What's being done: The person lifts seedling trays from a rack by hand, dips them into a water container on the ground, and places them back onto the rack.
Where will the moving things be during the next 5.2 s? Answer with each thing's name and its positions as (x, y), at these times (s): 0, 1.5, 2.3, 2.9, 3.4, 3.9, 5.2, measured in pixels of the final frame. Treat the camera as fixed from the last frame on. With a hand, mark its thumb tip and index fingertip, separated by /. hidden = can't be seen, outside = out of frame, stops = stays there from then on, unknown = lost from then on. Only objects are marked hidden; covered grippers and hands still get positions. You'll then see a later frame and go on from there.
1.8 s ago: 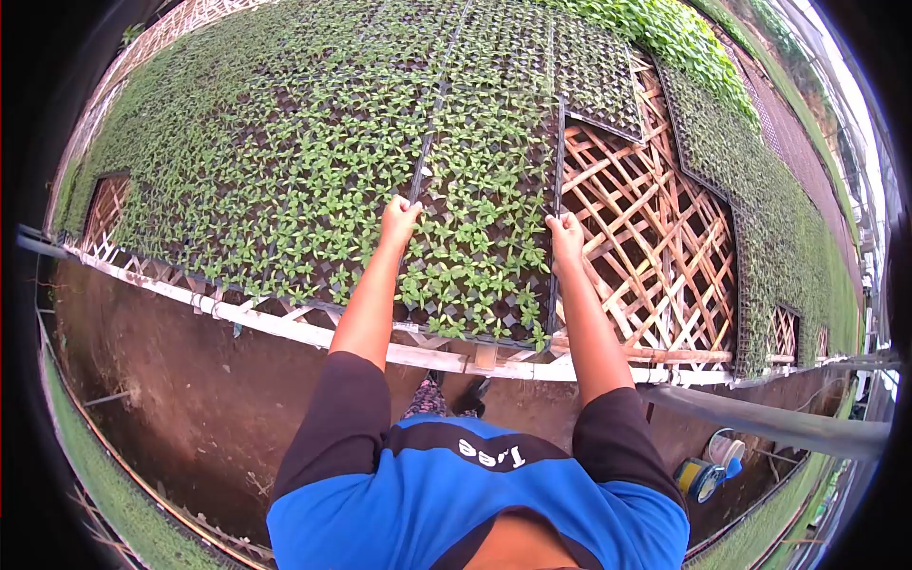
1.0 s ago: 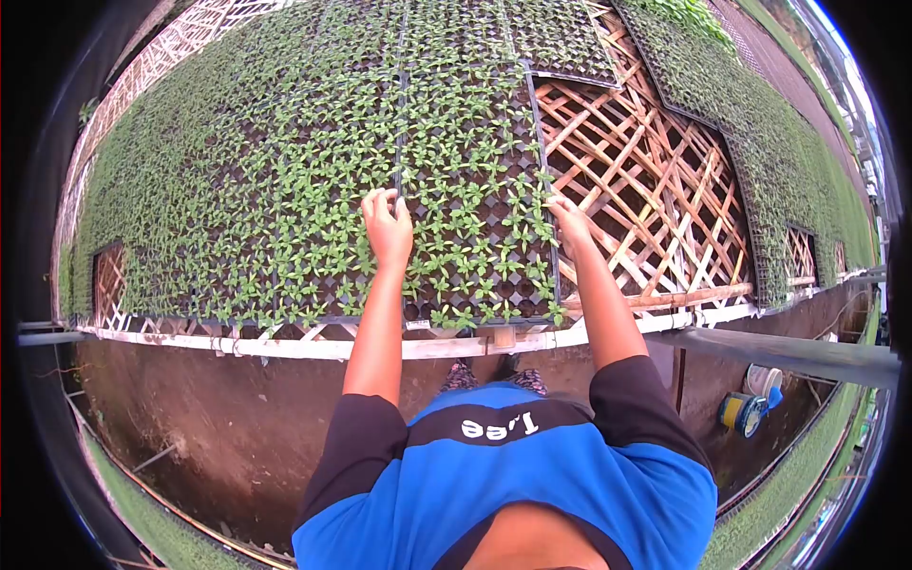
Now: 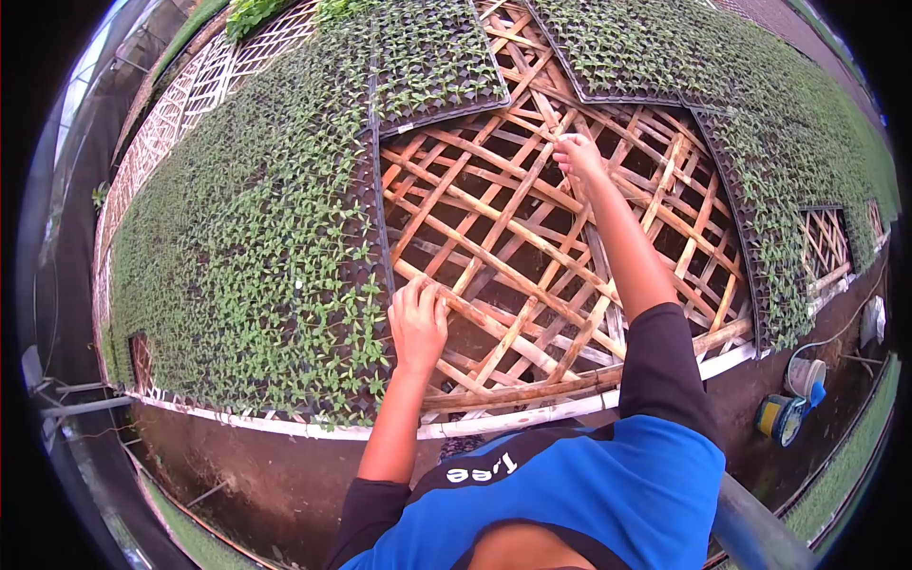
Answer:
black seedling tray: (328, 275) (340, 299) (352, 309) (346, 290) (328, 280) stops
black seedling tray: (627, 50) (627, 50) (627, 50) (627, 50) (627, 50) (607, 40) outside
left hand: (441, 303)/(436, 287) (340, 417)/(339, 423) (341, 424)/(340, 425) (346, 429)/(350, 429) (333, 475)/(345, 471) (345, 496)/(369, 492) (297, 452)/(305, 444)
right hand: (559, 139)/(558, 140) (346, 180)/(351, 168) (368, 190)/(371, 177) (377, 197)/(384, 186) (604, 100)/(604, 99) (622, 82)/(625, 88) unknown

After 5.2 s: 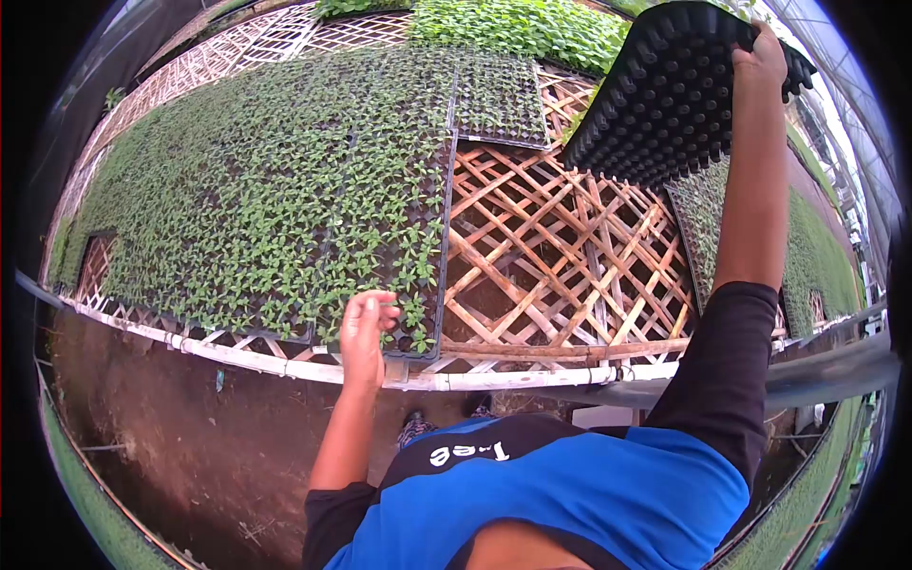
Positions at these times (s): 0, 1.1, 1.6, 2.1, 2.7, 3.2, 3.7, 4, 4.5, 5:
black seedling tray: (670, 100) outside (590, 564) (617, 490) (600, 463) stops
left hand: (370, 302)/(381, 297) (497, 528)/(521, 505) (597, 516)/(601, 508) (624, 456)/(625, 451) (609, 420)/(610, 417) (613, 417)/(615, 415) (608, 412)/(609, 412) (608, 414)/(607, 413) stops

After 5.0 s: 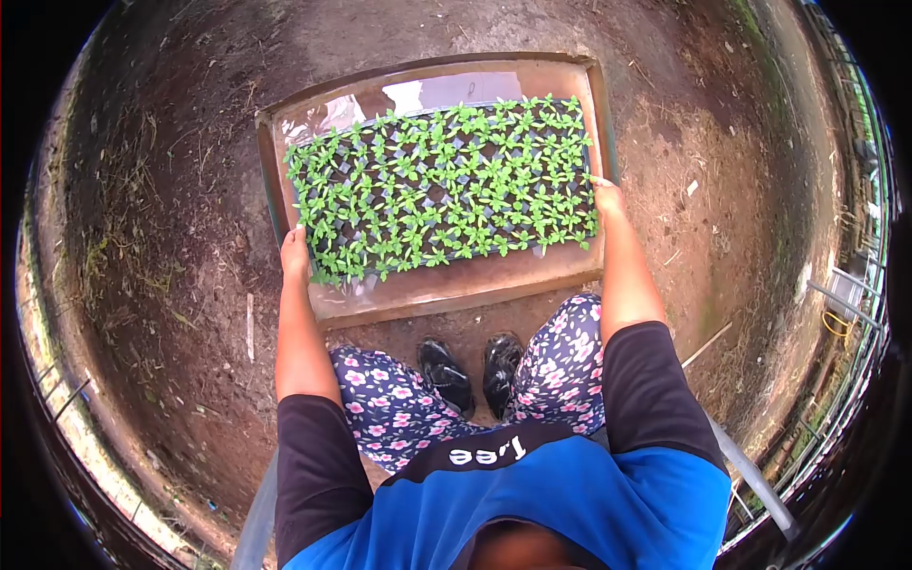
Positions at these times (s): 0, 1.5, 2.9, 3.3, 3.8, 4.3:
black seedling tray: (445, 190) (384, 280) hidden hidden hidden outside
left hand: (301, 227)/(307, 230) (77, 389)/(82, 408) unknown

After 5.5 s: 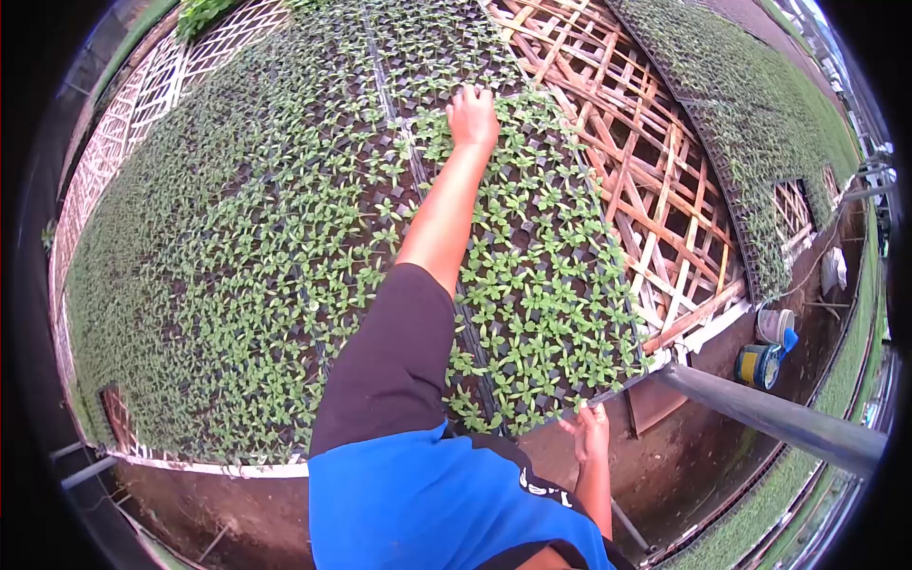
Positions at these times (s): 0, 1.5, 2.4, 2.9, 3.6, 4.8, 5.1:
black seedling tray: (534, 256) (490, 203) (490, 203) (490, 203) (490, 203) hidden hidden
black seedling tray with white label: (741, 192) (741, 192) (741, 192) (812, 257) (796, 397) (667, 378) (651, 373)
left hand: (487, 108)/(487, 101) (717, 422)/(720, 416) (734, 378)/(733, 370) (755, 287)/(756, 285) (797, 324)/(796, 329) (663, 338)/(662, 335) (639, 323)/(637, 319)
right hand: (582, 403)/(584, 397) (745, 414)/(743, 410) (802, 281)/(801, 288) (866, 314)/(864, 313) (831, 446)/(832, 437) (676, 419)/(675, 421) (661, 422)/(661, 423)

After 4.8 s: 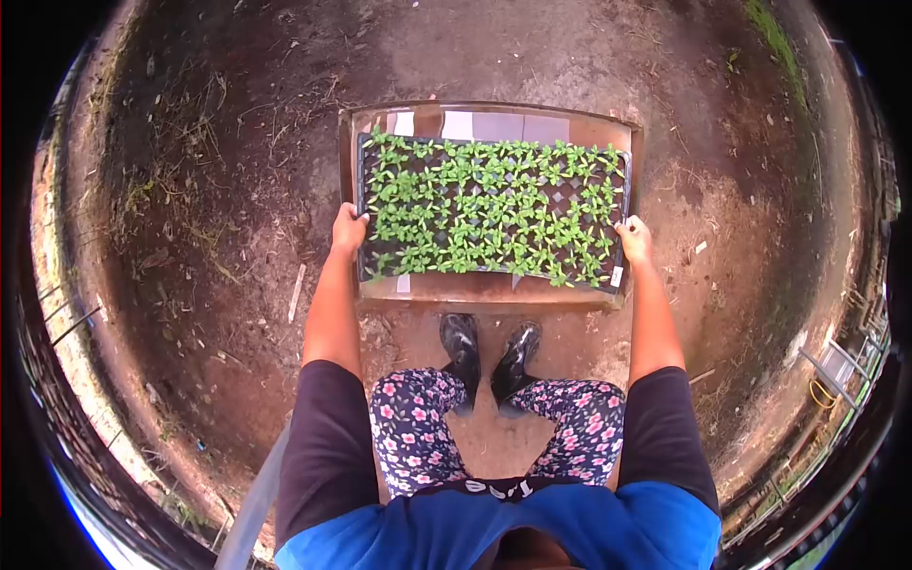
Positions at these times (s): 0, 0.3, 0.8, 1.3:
left hand: (368, 216)/(360, 216) (362, 216)/(358, 214) (351, 200)/(358, 209) (346, 200)/(357, 208)
right hand: (617, 226)/(622, 232) (616, 224)/(619, 226) (636, 225)/(635, 223) (630, 233)/(631, 232)

